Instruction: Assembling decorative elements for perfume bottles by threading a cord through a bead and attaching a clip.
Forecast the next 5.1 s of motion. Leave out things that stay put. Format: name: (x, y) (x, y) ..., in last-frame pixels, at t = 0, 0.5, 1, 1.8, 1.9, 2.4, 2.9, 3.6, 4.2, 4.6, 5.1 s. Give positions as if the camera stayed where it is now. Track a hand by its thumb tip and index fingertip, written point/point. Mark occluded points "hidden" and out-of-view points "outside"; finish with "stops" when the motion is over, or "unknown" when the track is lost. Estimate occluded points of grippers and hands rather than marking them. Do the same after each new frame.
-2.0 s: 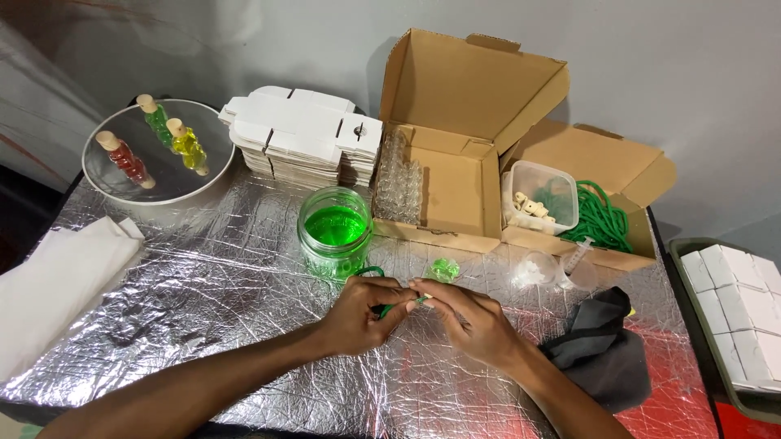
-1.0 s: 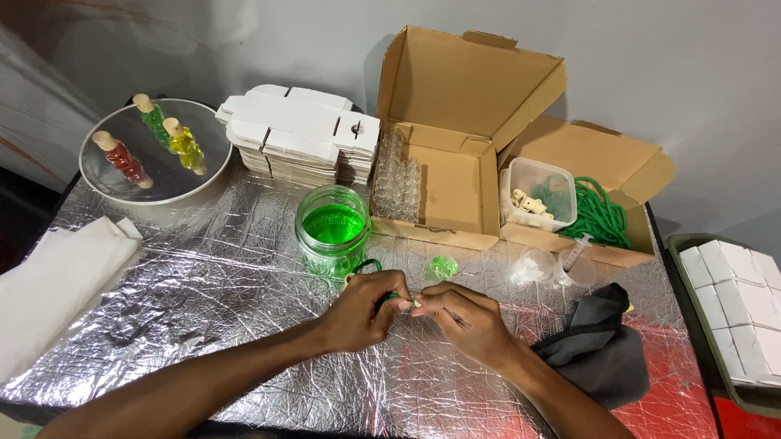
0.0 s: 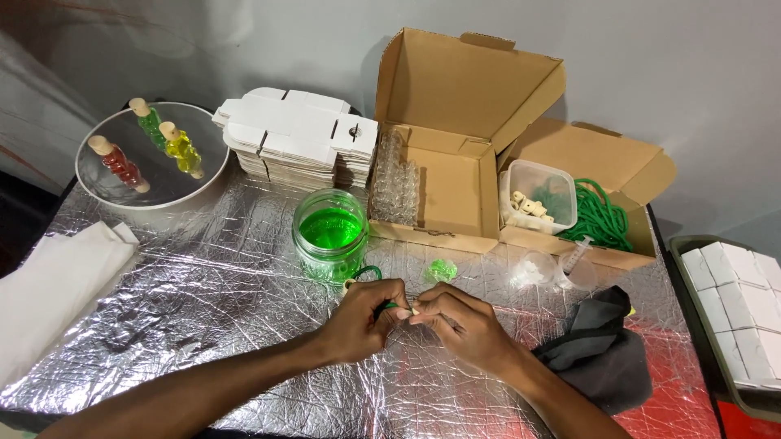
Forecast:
green cord with wooden cap: (388, 304) (386, 298) (386, 300) (393, 306) (393, 308) (390, 309) (393, 305) (391, 305) (398, 309) (388, 313) (444, 284)
left hand: (393, 316)/(398, 320) (398, 306)/(408, 311) (411, 308)/(414, 288) (421, 310)/(420, 303) (422, 312)/(422, 304) (423, 310)/(430, 308) (422, 311)/(422, 305) (425, 312)/(427, 306) (425, 316)/(430, 302) (421, 310)/(430, 305) (417, 308)/(418, 300)
right hand: (422, 319)/(420, 314) (431, 306)/(417, 294) (419, 309)/(409, 290) (430, 301)/(424, 295) (433, 301)/(426, 297) (430, 305)/(430, 305) (434, 303)/(431, 306) (427, 303)/(429, 308) (431, 305)/(442, 321) (427, 309)/(429, 307) (523, 266)/(515, 268)

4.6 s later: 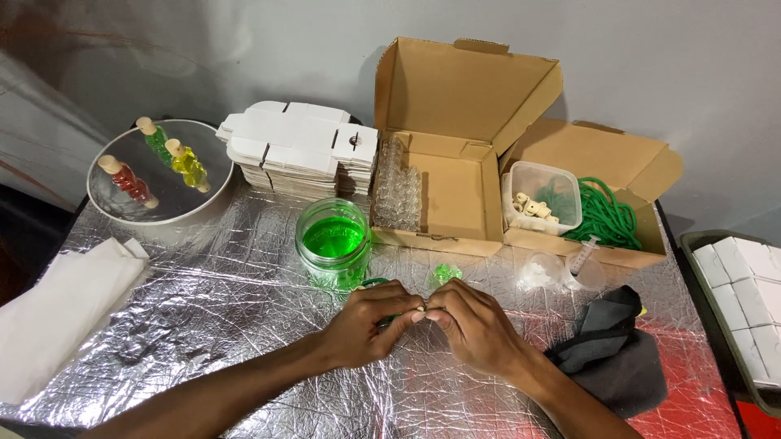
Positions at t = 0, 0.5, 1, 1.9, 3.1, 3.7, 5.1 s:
green cord with wooden cap: (390, 320) (446, 289) (466, 285) (420, 298) (424, 290) (434, 298) (465, 262)
small wooden bead: (420, 309) (410, 304) (416, 294) (429, 297) (432, 292) (428, 295) hidden
left hand: (422, 316)/(432, 310) (419, 314)/(420, 306) (414, 302)/(421, 293) (409, 305)/(420, 289) (401, 287)/(405, 279) (415, 303)/(412, 291) (390, 288)/(404, 309)
right hand: (430, 315)/(432, 312) (526, 268)/(517, 270) (553, 287)/(568, 274) (442, 306)/(428, 288) (433, 302)/(429, 289) (434, 309)/(428, 288) (472, 290)/(440, 261)

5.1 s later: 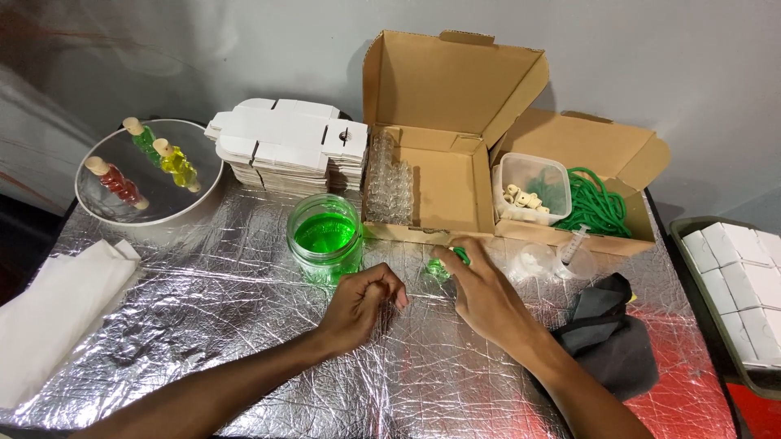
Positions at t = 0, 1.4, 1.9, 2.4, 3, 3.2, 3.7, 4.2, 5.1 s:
green cord with wooden cap: (456, 255) (443, 285) (447, 282) (449, 290) (445, 285) stops
small glass bottle of green perfume: (438, 268) (415, 284) (414, 287) (414, 286) (413, 286) (413, 288) (414, 290) (414, 288) (420, 291)
left hand: (382, 282)/(396, 302) (401, 278)/(420, 302) (400, 283)/(427, 288) (401, 290)/(423, 275) (405, 286)/(421, 268) (406, 292)/(420, 271) (409, 299)/(423, 272) (413, 299)/(424, 277) (404, 284)/(426, 301)
right hand: (464, 282)/(431, 254) (435, 289)/(419, 267) (438, 289)/(430, 268) (435, 298)/(438, 285) (442, 290)/(429, 278) stops

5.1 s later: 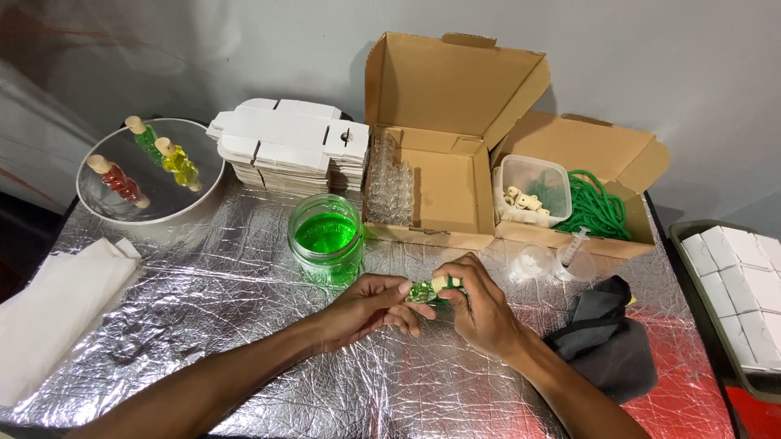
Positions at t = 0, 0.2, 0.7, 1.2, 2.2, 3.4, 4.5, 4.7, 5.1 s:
green cord with wooden cap: (448, 284) (447, 283) (448, 286) (447, 289) (443, 292) (446, 296) (443, 295) (442, 296) (441, 305)
small wooden bead: (456, 282) (455, 280) (456, 285) (456, 287) hidden (453, 293) (448, 293) (448, 294) (446, 305)
small glass bottle of green perfume: (421, 291) (420, 286) (420, 289) (420, 296) (421, 299) (419, 302) (413, 298) (412, 300) (412, 312)
left hand: (405, 284)/(427, 301) (413, 310)/(410, 269) (401, 277)/(417, 291) (407, 293)/(429, 287) (411, 309)/(420, 268) (418, 323)/(426, 311) (416, 316)/(426, 306) (417, 319)/(425, 313) (419, 331)/(427, 331)
right hand: (440, 290)/(434, 276) (440, 291)/(434, 274) (443, 294)/(436, 277) (443, 300)/(434, 282) (441, 300)/(431, 286) (434, 302)/(440, 292) (432, 298)/(436, 295) (434, 299)/(435, 298) (429, 309)/(439, 316)

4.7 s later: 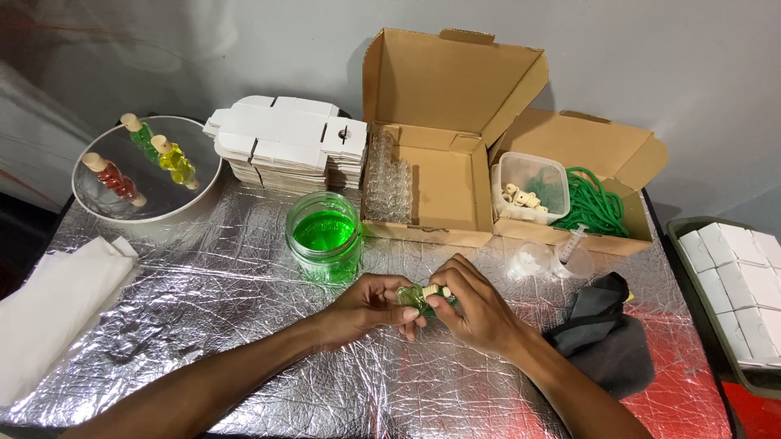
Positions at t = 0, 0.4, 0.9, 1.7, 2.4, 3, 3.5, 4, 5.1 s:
green cord with wooden cap: (441, 294) (440, 302) (440, 301) (442, 300) (443, 311) (445, 312) (445, 312) (445, 310) (436, 299)
small wooden bead: (447, 291) (445, 302) (445, 298) (450, 301) (446, 312) (445, 312) (445, 311) (445, 310) (420, 312)
small glass bottle of green perfume: (411, 298) (411, 309) (411, 305) (416, 308) (410, 306) (411, 306) (410, 306) (411, 306) (408, 327)
left hand: (416, 316)/(424, 310) (418, 329)/(426, 329) (417, 325)/(425, 331) (406, 295)/(422, 334) (419, 324)/(428, 320) (421, 325)/(429, 318) (420, 327)/(430, 317) (420, 324)/(429, 316) (419, 325)/(425, 321)
right hand: (433, 297)/(434, 296) (428, 307)/(438, 313) (428, 303)/(435, 312) (431, 308)/(445, 309) (428, 315)/(443, 321) (425, 314)/(444, 320) (426, 313)/(444, 321) (427, 312)/(443, 322) (448, 295)/(450, 307)

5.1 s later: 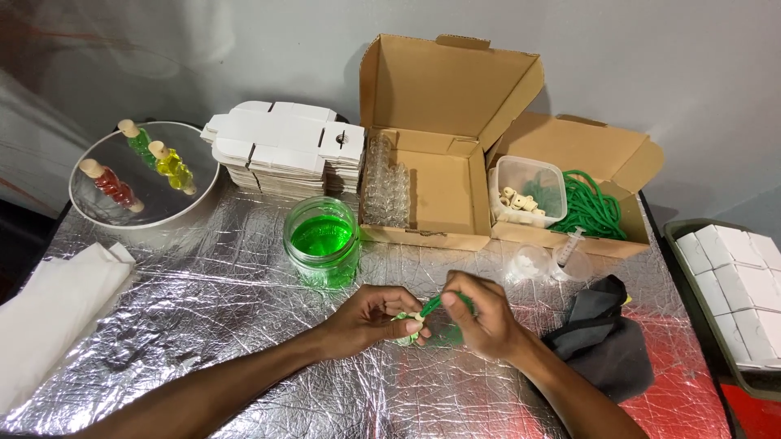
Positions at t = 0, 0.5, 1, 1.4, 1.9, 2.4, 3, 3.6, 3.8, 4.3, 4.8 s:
green cord with wooden cap: (434, 304) (447, 287) (427, 299) (417, 312) (430, 301) (426, 310) (419, 314) (418, 313) (421, 309) (417, 307) (443, 303)
left hand: (418, 330)/(424, 326) (417, 328)/(424, 322) (414, 319)/(418, 308) (420, 324)/(419, 308) (422, 332)/(426, 330) (420, 322)/(432, 317) (426, 327)/(433, 314) (421, 324)/(431, 306) stops
right hand: (446, 299)/(448, 311) (477, 258)/(469, 262) (431, 309)/(414, 284) (435, 303)/(416, 302) (438, 300)/(423, 291) (432, 304)/(426, 300) (437, 309)/(437, 311) (439, 311)/(439, 319) (440, 311)/(440, 319) (439, 308)/(435, 310) (473, 275)/(466, 272)

